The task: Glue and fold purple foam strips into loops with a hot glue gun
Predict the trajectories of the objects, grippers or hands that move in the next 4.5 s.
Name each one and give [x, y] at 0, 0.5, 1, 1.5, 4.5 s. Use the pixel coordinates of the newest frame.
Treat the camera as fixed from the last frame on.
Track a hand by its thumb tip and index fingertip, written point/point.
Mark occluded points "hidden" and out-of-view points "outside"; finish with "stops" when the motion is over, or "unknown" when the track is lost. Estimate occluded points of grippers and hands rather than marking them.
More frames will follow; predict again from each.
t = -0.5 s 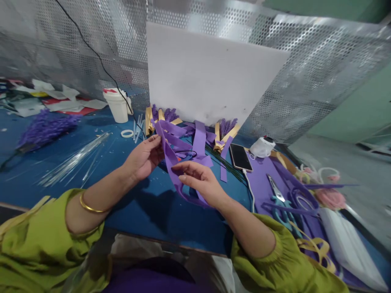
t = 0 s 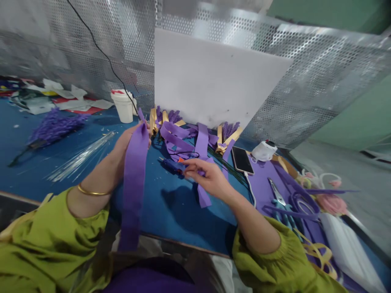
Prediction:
long purple foam strip: [135, 173] [149, 180] [150, 187] [155, 188] [156, 191]
blue hot glue gun: [174, 167] [174, 167] [198, 147] [193, 152] [191, 153]
left hand: [149, 122]/[148, 127] [163, 133]/[164, 137] [161, 134]/[164, 132] [165, 137]/[166, 133] [166, 136]/[166, 135]
right hand: [188, 173]/[180, 164] [189, 166]/[179, 161] [191, 155]/[189, 152] [188, 156]/[186, 163] [183, 159]/[184, 165]

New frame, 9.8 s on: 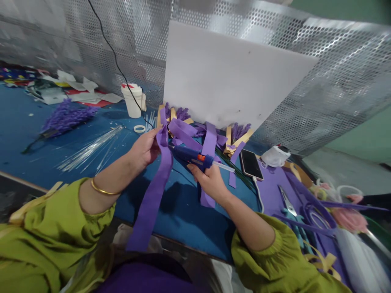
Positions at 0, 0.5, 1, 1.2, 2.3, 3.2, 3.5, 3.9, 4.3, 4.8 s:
long purple foam strip: [157, 184] [151, 177] [156, 178] [167, 176] [206, 147] [204, 152] stops
blue hot glue gun: [193, 157] [184, 161] [183, 171] [193, 175] stops
left hand: [167, 127]/[168, 129] [166, 123]/[169, 128] [168, 125]/[170, 126] [175, 122]/[177, 125] [191, 144]/[187, 142] [196, 156]/[193, 155] [197, 154]/[194, 151] stops
right hand: [187, 164]/[187, 168] [190, 173]/[187, 167] [193, 169]/[185, 160] [178, 173]/[176, 162] [210, 149]/[215, 151] [212, 152]/[219, 158] [213, 150]/[219, 157] [214, 150]/[219, 157] [213, 152]/[217, 158] [210, 154]/[215, 160]

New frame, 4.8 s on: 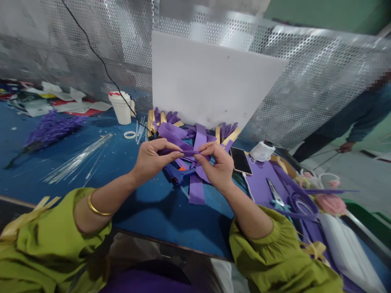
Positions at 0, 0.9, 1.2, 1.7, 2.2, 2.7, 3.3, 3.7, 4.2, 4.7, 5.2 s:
left hand: [184, 154]/[181, 152] [183, 153]/[181, 151] [183, 158]/[181, 150] [184, 159]/[185, 162] [186, 159]/[186, 163] [186, 163]/[188, 160] [183, 157]/[185, 155] [181, 152]/[182, 152] [179, 149]/[178, 150] [175, 143]/[172, 144] [171, 138]/[173, 137]
right hand: [195, 154]/[201, 159] [190, 155]/[192, 154] [188, 157]/[190, 158] [186, 160]/[188, 159] [186, 161]/[189, 159] [185, 161]/[186, 161] [193, 155]/[195, 156] [196, 152]/[199, 154] [200, 149]/[202, 152] [205, 145]/[209, 148] [204, 146]/[208, 150]

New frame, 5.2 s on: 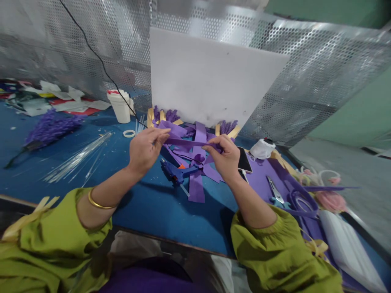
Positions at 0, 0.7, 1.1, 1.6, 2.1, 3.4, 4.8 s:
long purple foam strip: [188, 143] [185, 153] [185, 155] [187, 156] [185, 139] [153, 166] [158, 168]
blue hot glue gun: [176, 173] [176, 173] [176, 173] [176, 173] [176, 173] [176, 168] [186, 152]
left hand: [170, 136]/[172, 135] [181, 151]/[179, 152] [185, 154]/[183, 156] [186, 157]/[185, 154] [174, 140]/[159, 119] [159, 130]/[160, 131] [164, 133]/[163, 135]
right hand: [204, 144]/[207, 148] [193, 152]/[195, 155] [186, 158]/[187, 158] [185, 157]/[186, 154] [199, 146]/[202, 141] [185, 173]/[180, 165] [181, 159]/[184, 164]

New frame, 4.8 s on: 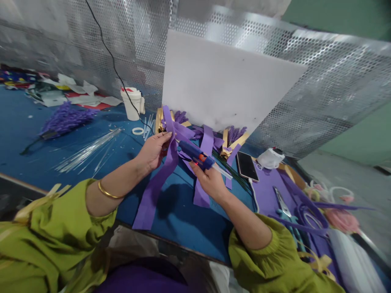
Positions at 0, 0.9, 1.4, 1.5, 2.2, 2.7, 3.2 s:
long purple foam strip: [166, 168] [165, 168] [164, 167] [163, 167] [162, 167] [161, 166] [158, 164]
blue hot glue gun: [197, 155] [195, 156] [194, 157] [194, 157] [193, 158] [191, 159] [189, 160]

